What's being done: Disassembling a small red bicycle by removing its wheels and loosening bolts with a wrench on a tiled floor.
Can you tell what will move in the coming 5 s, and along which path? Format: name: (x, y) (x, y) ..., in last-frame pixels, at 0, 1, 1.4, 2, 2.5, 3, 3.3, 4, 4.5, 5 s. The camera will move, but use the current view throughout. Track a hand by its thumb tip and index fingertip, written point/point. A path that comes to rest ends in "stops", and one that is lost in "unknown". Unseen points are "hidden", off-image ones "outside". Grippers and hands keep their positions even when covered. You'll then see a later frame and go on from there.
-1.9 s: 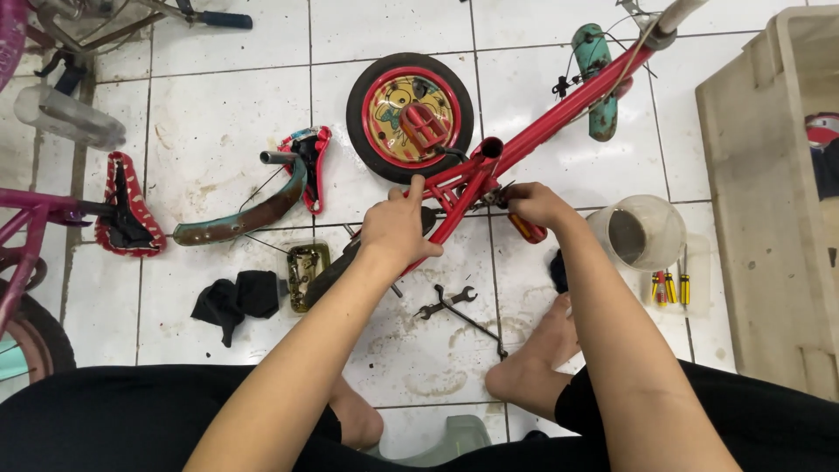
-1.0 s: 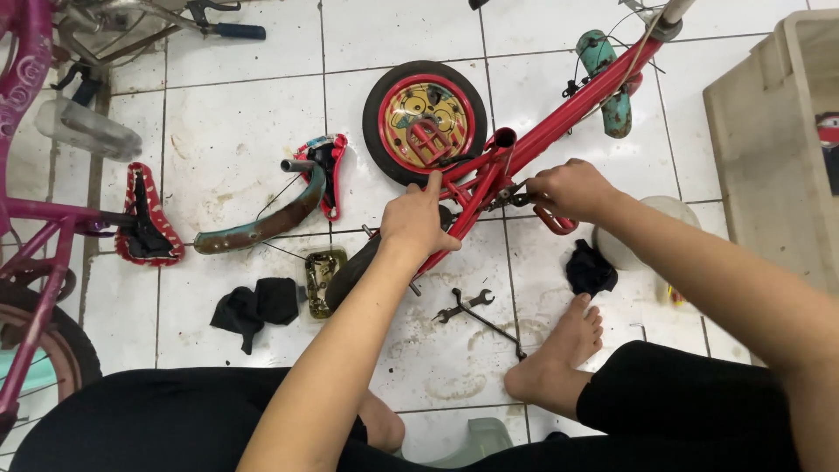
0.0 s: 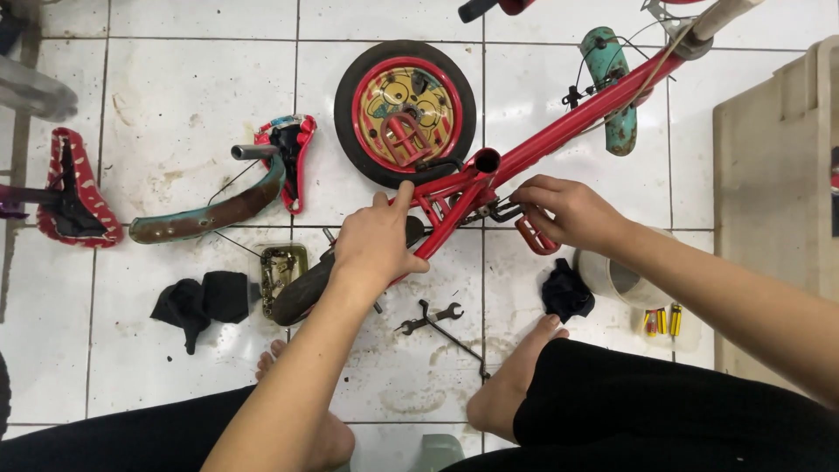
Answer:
bicycle chain: (494, 210) (490, 206) (491, 205) (491, 206) (486, 209) (472, 229) (467, 234) (465, 236) (453, 243) (467, 222)
right hand: (528, 206)/(515, 199) (520, 202)/(509, 193) (528, 198)/(516, 181) (531, 213)/(509, 186) (537, 213)/(510, 184) (510, 296)/(506, 291) (466, 235)/(469, 228) (457, 238)/(449, 229) (441, 264)/(432, 251) (495, 221)/(511, 203)

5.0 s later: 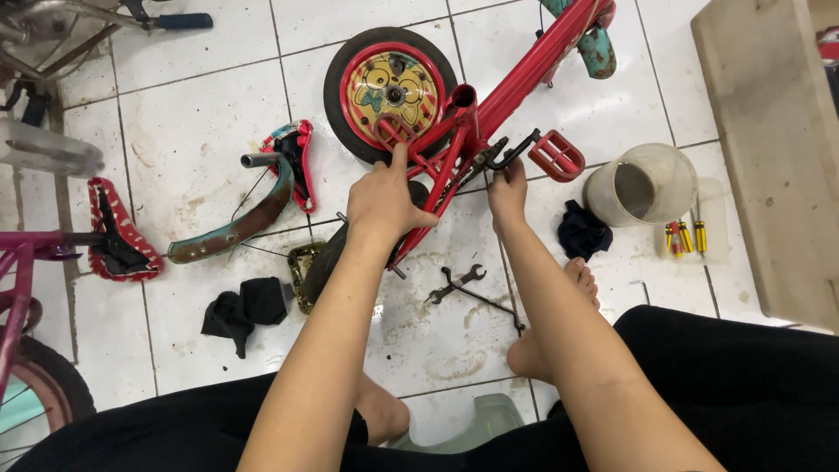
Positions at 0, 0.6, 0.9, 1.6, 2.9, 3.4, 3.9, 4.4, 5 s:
bicycle chain: (469, 180) (468, 193) (466, 197) (462, 196) (461, 202) (460, 203) (463, 204) (460, 199) (464, 197)
right hand: (497, 175)/(510, 155) (500, 157)/(498, 144) (496, 160)/(497, 150) (491, 162)/(493, 152) (485, 172)/(486, 164) (486, 175)/(488, 164) (482, 174)/(489, 166) (482, 177)/(494, 168) (504, 153)/(506, 142)

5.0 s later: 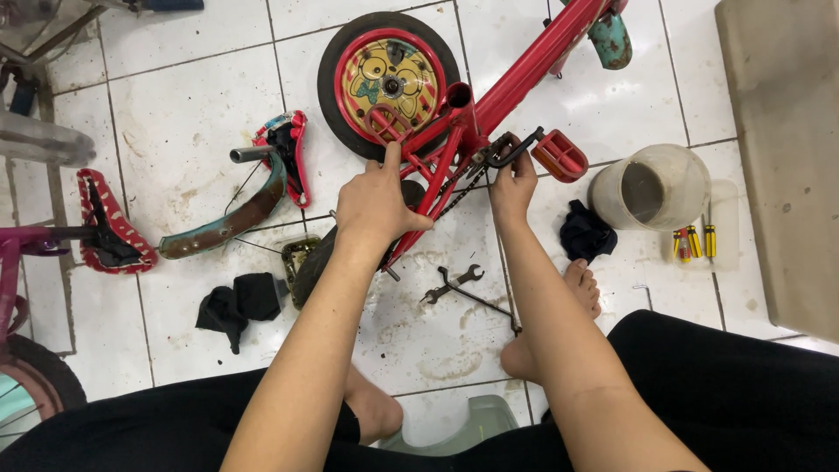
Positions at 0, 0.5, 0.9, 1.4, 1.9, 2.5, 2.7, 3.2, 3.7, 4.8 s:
bicycle chain: (463, 193) (464, 188) (462, 190) (463, 185) (465, 179) (465, 180) (465, 176) (465, 176) (464, 178) (466, 189)
right hand: (506, 147)/(508, 134) (505, 145)/(505, 135) (495, 152)/(504, 133) (492, 166)/(496, 147) (483, 172)/(487, 155) (472, 177)/(489, 162) (473, 173)/(486, 162) (468, 174)/(473, 165) (469, 214)/(471, 211) (508, 170)/(481, 155)

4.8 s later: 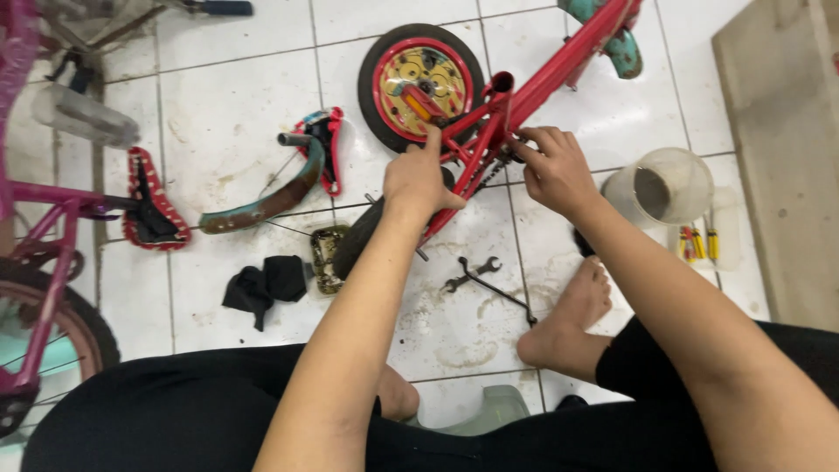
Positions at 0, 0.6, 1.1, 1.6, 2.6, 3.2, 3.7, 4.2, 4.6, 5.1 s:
small wheel with cartoon cover: (370, 229) (370, 229) (408, 217) (410, 217) (411, 213) (408, 213) (410, 216) (409, 215) (403, 218) (399, 222)
bicycle chain: (492, 173) (478, 178) (483, 180) (482, 175) (484, 186) (481, 189) (473, 196) stops
left hand: (462, 206)/(430, 138) (443, 209)/(423, 125) (434, 197)/(417, 158) (431, 197)/(419, 168) (428, 197)/(425, 173) (425, 198)/(425, 173) (433, 199)/(426, 172) (430, 196)/(426, 174) (394, 211)/(401, 186) (384, 214)/(393, 188)
right hand: (531, 157)/(508, 141) (468, 193)/(470, 185) (477, 194)/(472, 179) (451, 235)/(477, 201) (460, 204)/(477, 189) (449, 216)/(455, 200) (438, 251)/(435, 227) (412, 237)/(448, 222) (422, 212)/(433, 220) (420, 217)/(430, 226)

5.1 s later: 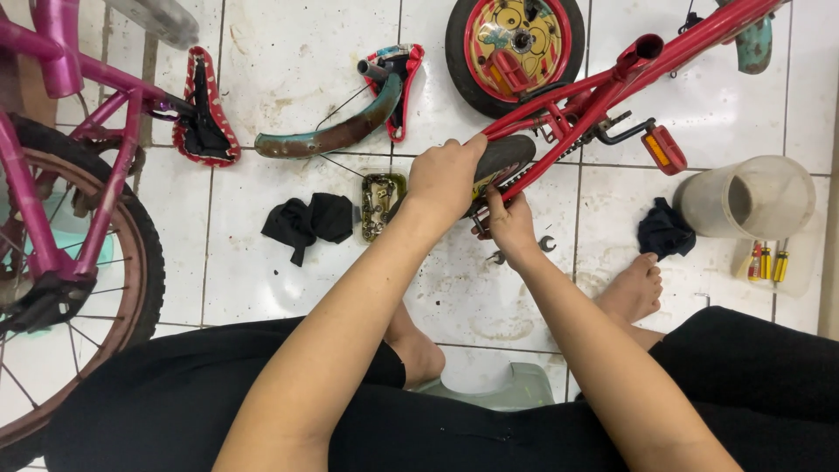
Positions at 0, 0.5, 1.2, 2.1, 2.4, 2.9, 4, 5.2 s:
small red bicycle frame: (632, 80) (631, 90) (597, 90) (589, 101) (595, 104) (586, 105) (596, 105) (593, 116)
small wheel with cartoon cover: (469, 186) (427, 197) (460, 193) (472, 201) (485, 217) stops
left hand: (457, 175)/(473, 149) (422, 179)/(441, 148) (468, 172)/(485, 153) (550, 153)/(507, 109) (574, 170)/(546, 97) (552, 149)/(539, 99) (555, 155)/(545, 104) (557, 160)/(547, 111)
right hand: (489, 186)/(493, 197) (501, 203)/(504, 208) (498, 210)/(505, 213) (493, 219)/(503, 216) (491, 222)/(500, 218) (489, 223)/(497, 219) (487, 254)/(506, 237) (483, 277)/(472, 270)

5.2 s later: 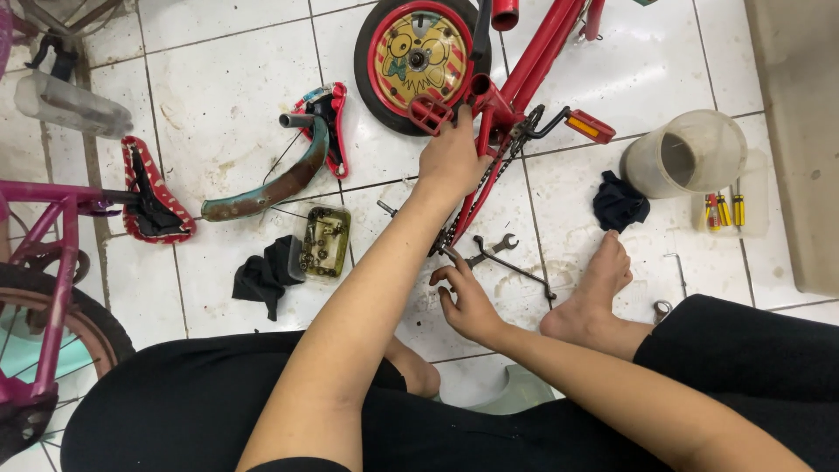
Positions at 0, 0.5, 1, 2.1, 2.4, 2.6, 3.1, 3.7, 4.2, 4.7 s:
small red bicycle frame: (507, 105) (505, 96) (502, 81) (518, 44) (522, 40) (520, 42) (534, 38) (556, 28) (566, 24) (558, 20)
small wheel with cartoon cover: (430, 239) (430, 239) (430, 239) (389, 213) (394, 207) (393, 207) (400, 224) (440, 291) (461, 315) (464, 301)
left hand: (486, 156)/(463, 111) (484, 155)/(460, 107) (475, 145)/(453, 94) (405, 204)/(390, 181) (413, 197)/(392, 176) (413, 193)/(391, 172) (406, 222)/(390, 197) (413, 284)/(419, 251) (447, 282)/(437, 265) (454, 263)/(435, 239)
right hand: (444, 287)/(431, 284) (543, 257)/(533, 255) (529, 168)/(524, 165) (456, 74)/(477, 90) (472, 48)/(486, 70) (470, 47)/(487, 68) (480, 47)/(496, 71) (484, 35)/(507, 57) (493, 20)/(515, 42) (487, 27)/(501, 52)

